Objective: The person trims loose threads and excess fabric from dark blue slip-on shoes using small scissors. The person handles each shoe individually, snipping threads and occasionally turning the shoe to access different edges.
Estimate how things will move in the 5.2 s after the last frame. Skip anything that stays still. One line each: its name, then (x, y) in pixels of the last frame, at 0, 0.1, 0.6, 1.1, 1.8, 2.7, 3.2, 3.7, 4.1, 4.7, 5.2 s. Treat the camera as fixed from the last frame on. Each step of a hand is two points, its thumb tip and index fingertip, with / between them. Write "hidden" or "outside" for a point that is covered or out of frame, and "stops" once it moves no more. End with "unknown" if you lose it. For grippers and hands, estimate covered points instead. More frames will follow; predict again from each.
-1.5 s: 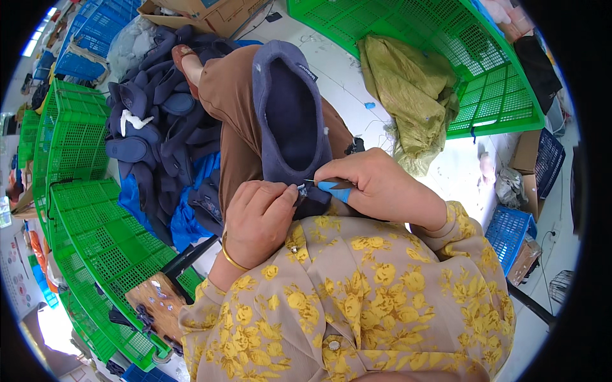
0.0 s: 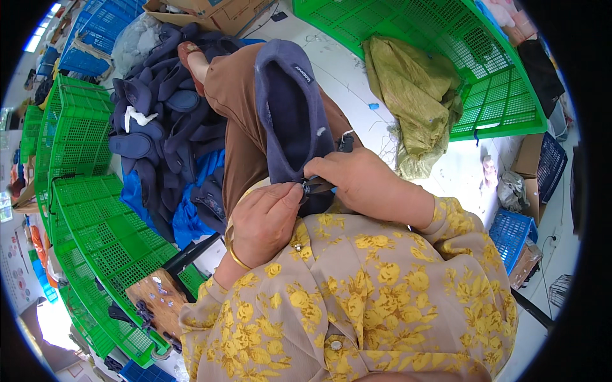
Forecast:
small black thread snips: (328, 172) (325, 174) (314, 167) (328, 132) (345, 174) (327, 180) (330, 185) (342, 182) (342, 182) (330, 182) (321, 183)
right hand: (329, 181)/(313, 171) (325, 181)/(311, 169) (324, 178)/(300, 174) (299, 140)/(293, 138) (346, 190)/(325, 183) (333, 200)/(321, 192) (328, 204)/(327, 198) (334, 196)/(314, 182) (336, 198)/(324, 186) (331, 201)/(320, 185) (323, 195)/(307, 174)

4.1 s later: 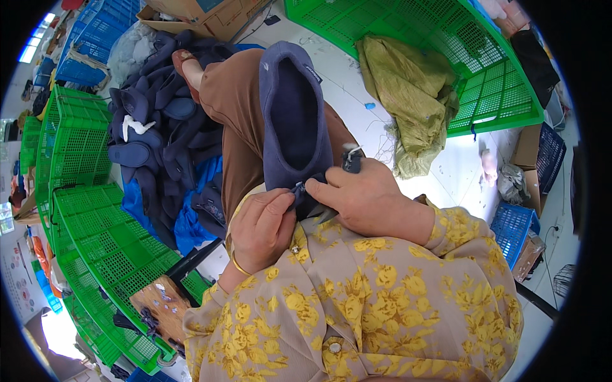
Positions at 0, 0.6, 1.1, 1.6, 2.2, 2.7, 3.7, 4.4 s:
dark blue slip-on shoe with bow: (295, 122) (292, 123) (292, 121) (294, 118) (309, 106) (308, 112) (309, 125) (294, 186)
small black thread snips: (338, 183) (327, 184) (317, 185) (312, 180) (284, 166) (296, 173) (298, 195) (309, 148)
left hand: (283, 208)/(289, 197) (290, 209)/(295, 197) (294, 210)/(299, 198) (293, 210)/(300, 200) (295, 216)/(308, 201) (292, 215)/(295, 199) (275, 185)/(288, 173) (285, 202)/(272, 195)
right hand: (333, 199)/(321, 188) (328, 202)/(317, 188) (320, 197)/(303, 177) (303, 193)/(296, 182) (290, 170)/(271, 163) (300, 185)/(291, 175) (306, 219)/(294, 213) (306, 168)/(292, 160)

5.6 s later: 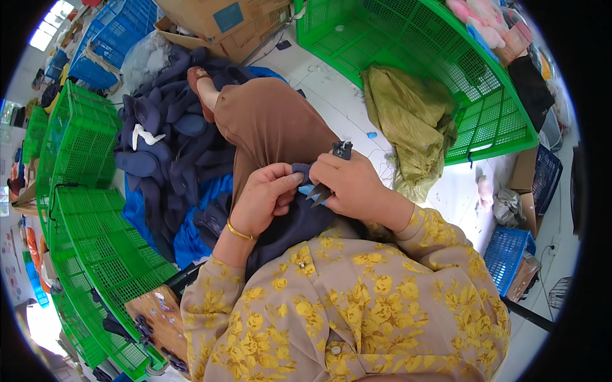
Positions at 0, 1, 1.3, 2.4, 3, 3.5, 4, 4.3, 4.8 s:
dark blue slip-on shoe with bow: (295, 218) (308, 206) (309, 206) (279, 154) (276, 158) (280, 158) (282, 165) (279, 161) (274, 157)
small black thread snips: (328, 178) (360, 198) (365, 178) (332, 138) (325, 149) (328, 158) (336, 174) (333, 158) (330, 133)
left hand: (300, 175)/(299, 179) (307, 181)/(308, 181) (293, 189)/(298, 173) (255, 148)/(250, 148) (264, 123)/(261, 127) (263, 123)/(263, 131) (253, 119)/(256, 141) (263, 128)/(253, 136) (256, 139)/(261, 137)
right hand: (324, 195)/(321, 182) (346, 206)/(338, 193) (335, 198)/(326, 185) (305, 142)/(308, 133) (318, 161)/(309, 143) (305, 165)/(319, 164) (307, 178)/(326, 185) (306, 159)/(320, 174) (304, 133)/(312, 143)

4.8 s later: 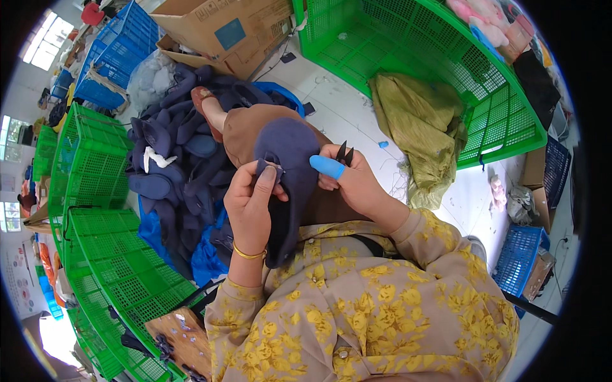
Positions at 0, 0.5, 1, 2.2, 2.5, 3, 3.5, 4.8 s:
small black thread snips: (343, 159) (331, 183) (329, 186) (327, 182) (326, 181) (327, 181) (318, 174) (301, 168)
right hand: (318, 160)/(326, 170) (313, 193)/(308, 182) (326, 199)/(307, 181) (321, 186)/(303, 178) (324, 185)/(301, 175) (329, 189)/(304, 173) (322, 184)/(301, 169) (304, 180)/(288, 165)

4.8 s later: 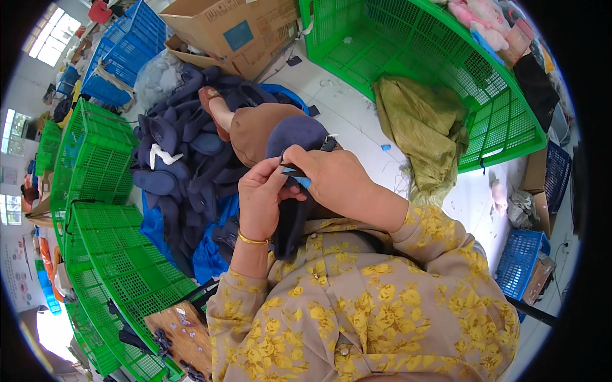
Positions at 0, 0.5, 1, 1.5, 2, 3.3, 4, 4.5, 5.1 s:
dark blue slip-on shoe with bow: (295, 191) (292, 186) (301, 178) (304, 181) (302, 180) (298, 183) (298, 184) (302, 180) (301, 170)
small black thread snips: (306, 164) (337, 140) (339, 183) (340, 195) (328, 212) (322, 180) (341, 161) (339, 160) (345, 232)
left hand: (284, 166)/(291, 161) (283, 165)/(288, 165) (292, 167)/(286, 167) (291, 168)/(286, 172) (298, 172)/(293, 175) (295, 181)/(294, 178) (286, 178)/(289, 174) (296, 172)/(281, 177) (304, 181)/(298, 187)
right hand: (308, 176)/(294, 161) (311, 156)/(308, 149) (336, 189)/(331, 180) (322, 209)/(332, 204) (317, 230)/(301, 207) (324, 176)/(306, 169) (332, 170)/(318, 154) (328, 165)/(319, 154) (334, 246)/(311, 242)

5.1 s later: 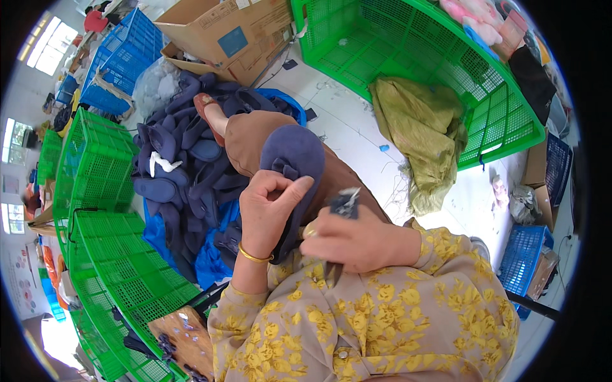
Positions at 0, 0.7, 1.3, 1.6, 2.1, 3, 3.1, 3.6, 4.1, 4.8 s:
dark blue slip-on shoe with bow: (295, 174) (293, 179) (294, 181) (286, 190) (285, 191) (241, 215) (242, 212) (67, 328) hidden hidden
small black thread snips: (338, 235) (325, 178) (325, 176) (318, 170) (337, 173) (260, 185) (262, 183) (283, 151) (320, 132) (317, 85)
left hand: (298, 185)/(293, 191) (295, 191)/(294, 189) (293, 195)/(293, 192) (269, 177)/(259, 164) (272, 187)/(256, 165) (266, 246)/(252, 235) (282, 251)/(269, 242) (74, 327)/(71, 326) outside (183, 174)/(189, 174)
right hand: (328, 249)/(304, 245) (331, 201)/(329, 186) (324, 195)/(327, 183) (300, 191)/(292, 158) (318, 183)/(320, 177) (257, 198)/(249, 183) (254, 194)/(250, 179) (269, 164)/(262, 153) (299, 142)/(297, 127) (302, 92)/(302, 80)

